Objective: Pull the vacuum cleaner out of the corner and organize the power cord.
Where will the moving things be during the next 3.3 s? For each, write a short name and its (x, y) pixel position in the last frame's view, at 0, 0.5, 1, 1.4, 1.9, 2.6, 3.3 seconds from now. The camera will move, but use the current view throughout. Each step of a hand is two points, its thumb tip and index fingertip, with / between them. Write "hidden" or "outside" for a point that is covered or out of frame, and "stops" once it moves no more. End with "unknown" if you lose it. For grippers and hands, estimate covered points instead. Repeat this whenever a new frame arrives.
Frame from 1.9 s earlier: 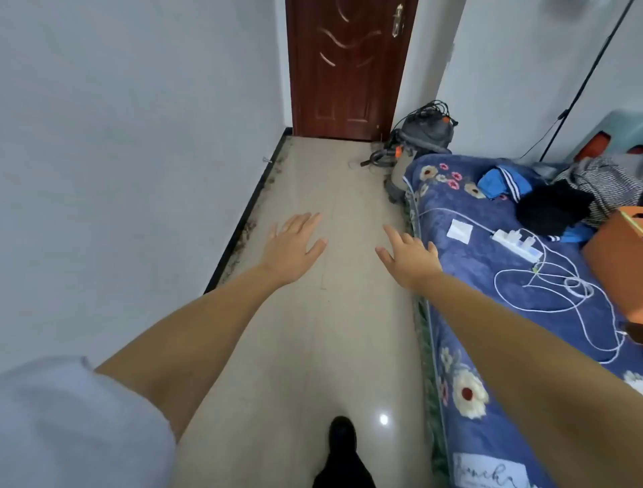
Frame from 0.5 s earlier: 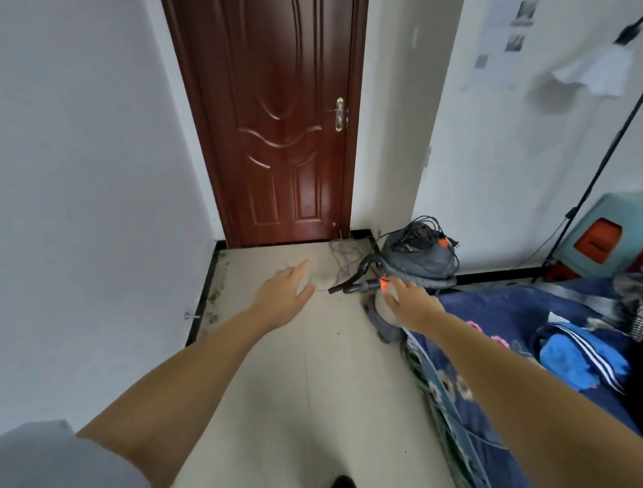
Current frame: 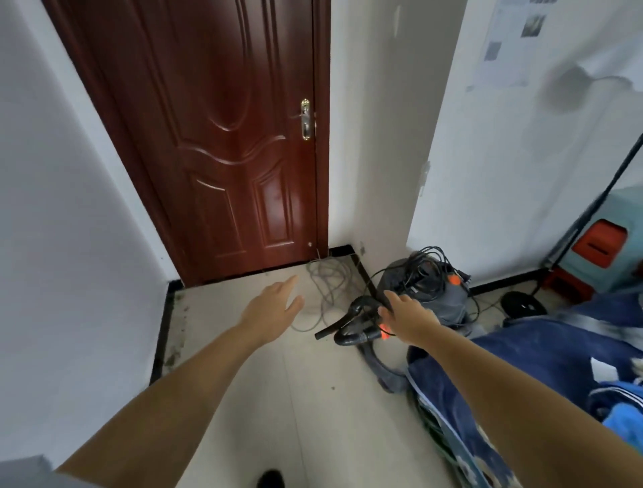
grey canister vacuum cleaner: (422, 300) (422, 300) (422, 300) (418, 302) (419, 304) (400, 317) (352, 323)
left hand: (301, 294)/(296, 271) (357, 225)/(359, 218) (391, 242)/(391, 241) (406, 267)/(398, 262) (399, 280)/(395, 262) (380, 302)/(366, 282) (327, 318)/(311, 299)
right hand: (382, 309)/(386, 294) (433, 270)/(435, 264) (433, 255)/(435, 275) (424, 274)/(419, 287) (423, 282)/(420, 283) (405, 300)/(407, 304) (353, 318)/(348, 318)

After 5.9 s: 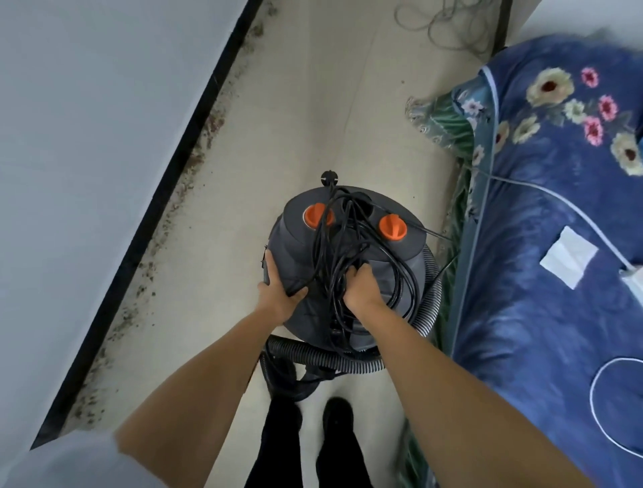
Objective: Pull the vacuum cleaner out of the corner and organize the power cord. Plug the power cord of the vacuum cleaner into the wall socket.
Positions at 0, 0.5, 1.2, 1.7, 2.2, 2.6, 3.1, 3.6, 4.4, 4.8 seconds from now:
grey canister vacuum cleaner: (347, 270) (340, 286) stops
black power cord with plug: (352, 257) (347, 286) (372, 285) outside hidden hidden hidden hidden outside outside
left hand: (306, 286)/(266, 251) (334, 284)/(321, 261) (351, 304)/(356, 294) unknown
right hand: (360, 267)/(355, 270) (366, 273)/(358, 288) (443, 301)/(452, 312) outside unknown

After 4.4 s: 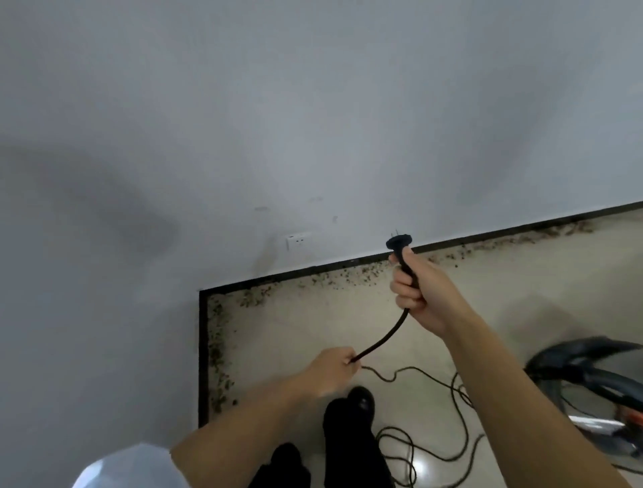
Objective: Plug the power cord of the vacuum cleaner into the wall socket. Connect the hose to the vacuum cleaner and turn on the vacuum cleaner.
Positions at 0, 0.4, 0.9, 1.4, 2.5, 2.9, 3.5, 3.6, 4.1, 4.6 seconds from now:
black power cord with plug: (384, 340) (327, 304) (304, 299) (300, 290) (419, 427) stops
ribbed vacuum hose with black and orange nozzle: (578, 367) (578, 367) (578, 367) (578, 367) (578, 367) (578, 367) (578, 367) (578, 367) (578, 367) outside
left hand: (358, 365)/(358, 374) (319, 319)/(321, 324) (288, 253)/(293, 246) (285, 233)/(286, 226) (291, 248)/(292, 242) (333, 235)/(337, 235) (602, 266)/(613, 247) outside outside outside
right hand: (400, 249)/(388, 262) (331, 254)/(322, 264) (308, 254)/(301, 262) (301, 248)/(295, 255) (335, 255)/(331, 259) (385, 249)/(393, 230) outside outside outside outside

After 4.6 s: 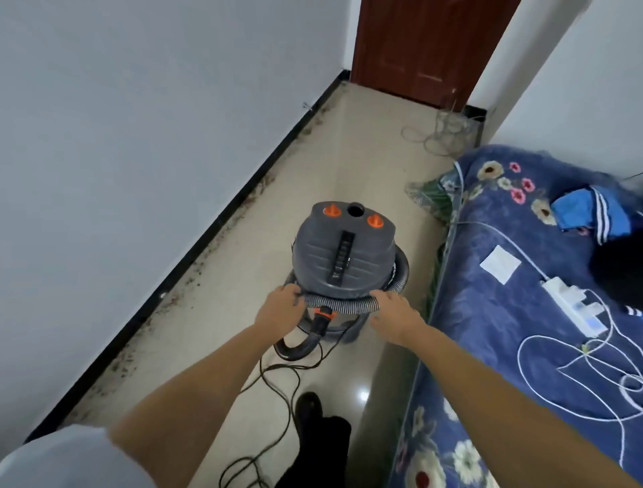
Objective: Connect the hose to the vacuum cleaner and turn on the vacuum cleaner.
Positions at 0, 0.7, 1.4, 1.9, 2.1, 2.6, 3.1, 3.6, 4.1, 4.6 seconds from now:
ribbed vacuum hose with black and orange nozzle: (342, 304) (338, 301) (298, 243) (272, 78) (276, 45) (311, 44) (261, 209) (316, 224) (336, 213) (333, 201)
left hand: (299, 295)/(299, 291) (308, 281)/(314, 284) (274, 229)/(290, 231) (282, 58)/(275, 62) (288, 12)/(268, 5) (324, 52)/(313, 47) (273, 193)/(273, 208) (330, 223)/(328, 232) (351, 218)/(349, 224) (350, 207)/(347, 214)
right hand: (371, 311)/(370, 289) (364, 308)/(361, 289) (393, 257)/(392, 246) (389, 153)/(392, 145) (354, 146)/(356, 140) (272, 196)/(265, 191) (322, 287)/(313, 289) (381, 209)/(378, 213) (374, 222)/(371, 219) (346, 196)/(352, 205)

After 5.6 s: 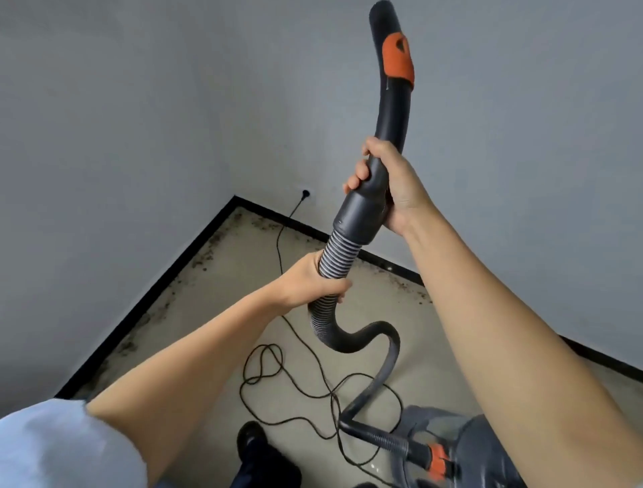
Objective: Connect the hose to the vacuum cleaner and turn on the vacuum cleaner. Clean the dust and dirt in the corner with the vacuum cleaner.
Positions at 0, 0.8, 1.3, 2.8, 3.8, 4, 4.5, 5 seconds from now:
ribbed vacuum hose with black and orange nozzle: (357, 221) (111, 245) (162, 323) (178, 368) (165, 360) (175, 361) (160, 371) (151, 370)
left hand: (347, 289)/(343, 282) (153, 265)/(143, 266) (183, 322)/(178, 324) (194, 366)/(192, 367) (180, 356)/(178, 358) (192, 356)/(190, 359) (177, 365)/(174, 367) (167, 363)/(165, 365)
right hand: (359, 148)/(366, 162) (39, 208)/(50, 205) (128, 308)/(127, 303) (151, 365)/(155, 361) (137, 363)/(140, 359) (148, 365)/(150, 362) (133, 376)/(134, 373) (122, 377)/(124, 374)

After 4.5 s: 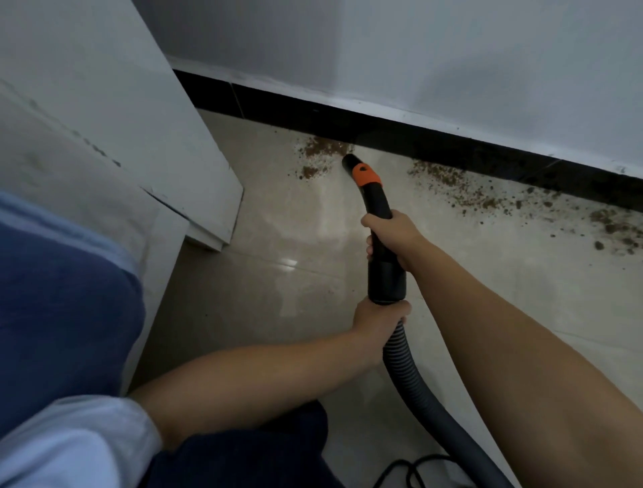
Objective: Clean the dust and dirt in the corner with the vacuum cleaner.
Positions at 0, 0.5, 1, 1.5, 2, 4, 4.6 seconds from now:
ribbed vacuum hose with black and orange nozzle: (387, 280) (381, 256) (386, 248) (386, 298) (368, 278) (393, 295) (397, 271)
left hand: (409, 313)/(404, 310) (406, 285)/(400, 283) (417, 278)/(410, 276) (415, 330)/(410, 329) (389, 306)/(383, 302) (415, 332)/(410, 330) (412, 308)/(408, 304)
right hand: (361, 224)/(367, 223) (352, 202)/(359, 202) (349, 200)/(354, 197) (345, 246)/(350, 244) (338, 222)/(344, 221) (367, 236)/(373, 235) (386, 215)/(394, 214)

